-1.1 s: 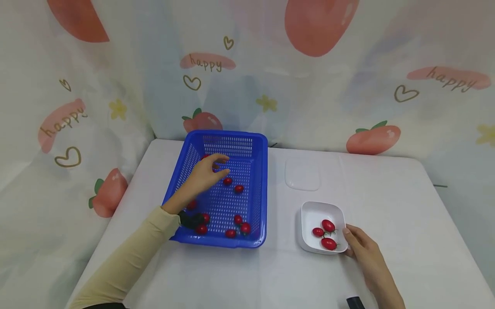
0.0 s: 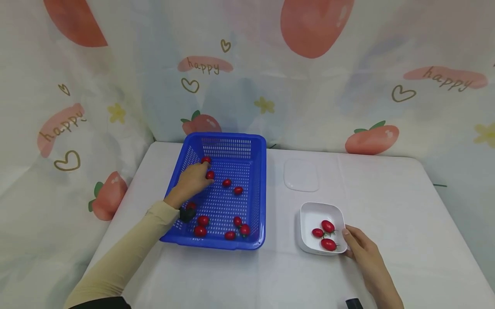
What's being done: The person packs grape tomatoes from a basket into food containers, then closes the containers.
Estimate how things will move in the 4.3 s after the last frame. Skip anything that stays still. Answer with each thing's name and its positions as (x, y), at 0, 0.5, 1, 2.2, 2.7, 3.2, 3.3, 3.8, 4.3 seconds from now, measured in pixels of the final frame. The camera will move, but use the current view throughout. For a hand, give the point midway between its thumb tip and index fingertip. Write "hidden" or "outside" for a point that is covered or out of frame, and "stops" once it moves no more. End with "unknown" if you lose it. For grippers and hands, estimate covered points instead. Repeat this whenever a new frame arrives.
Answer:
red grape tomato: (210, 175) (211, 177) (215, 176) (254, 182) (279, 191) (299, 203) (302, 205) (319, 217) (326, 227)
left hand: (221, 173) (221, 178) (227, 177) (265, 183) (289, 192) (309, 204) (312, 206) (328, 218) (335, 227)

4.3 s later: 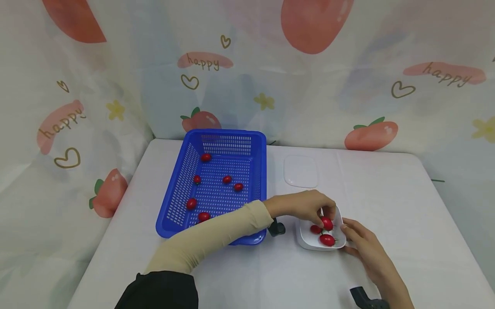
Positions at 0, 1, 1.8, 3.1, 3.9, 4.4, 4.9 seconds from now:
left hand: (335, 223) (335, 229) (335, 227) (314, 211) (273, 184) (248, 176) (239, 176)

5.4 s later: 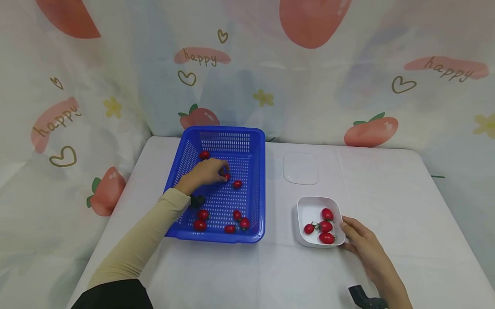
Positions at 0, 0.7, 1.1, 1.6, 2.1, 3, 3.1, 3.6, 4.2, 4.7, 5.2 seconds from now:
red grape tomato: (227, 177) (227, 174) (230, 172) (239, 176) (254, 187) (301, 223) (308, 228) (322, 227) (322, 228) (320, 230) (315, 234)
left hand: (237, 176) (238, 175) (241, 174) (249, 178) (265, 189) (312, 224) (318, 227) (334, 228) (331, 229) (325, 229) (323, 229)

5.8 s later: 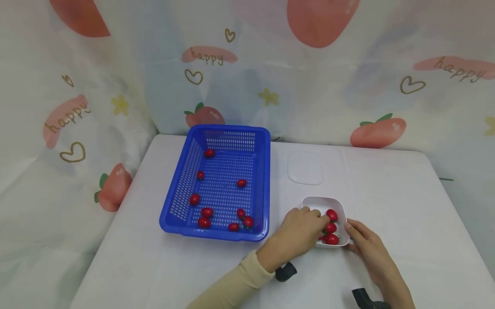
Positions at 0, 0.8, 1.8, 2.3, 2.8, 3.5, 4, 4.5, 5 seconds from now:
red grape tomato: (207, 213) (207, 213) (207, 213) (207, 213) (207, 213) (208, 211) (209, 211) (210, 202) (216, 196)
left hand: (331, 230) (321, 226) (260, 210) (235, 207) (222, 211) (221, 213) (220, 214) (220, 201) (226, 198)

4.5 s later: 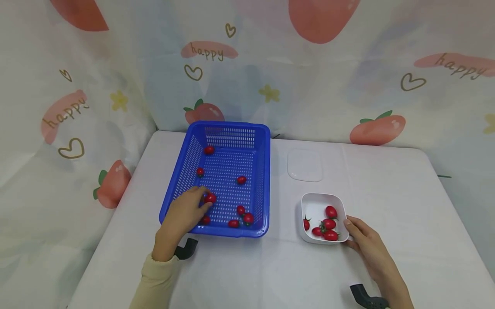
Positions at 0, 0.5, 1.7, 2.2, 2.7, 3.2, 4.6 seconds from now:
red grape tomato: (210, 199) (216, 193) (277, 213) (306, 223) (318, 220) (322, 221) (317, 220)
left hand: (220, 198) (226, 195) (287, 214) (315, 223) (326, 220) (329, 220) (322, 221)

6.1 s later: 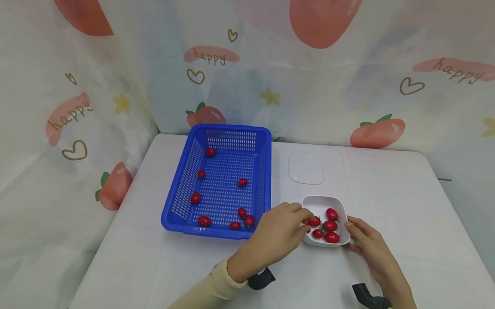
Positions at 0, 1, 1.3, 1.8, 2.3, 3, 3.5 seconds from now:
left hand: (319, 223) (277, 190) (268, 186) (256, 183) (255, 184) (254, 184) (251, 181)

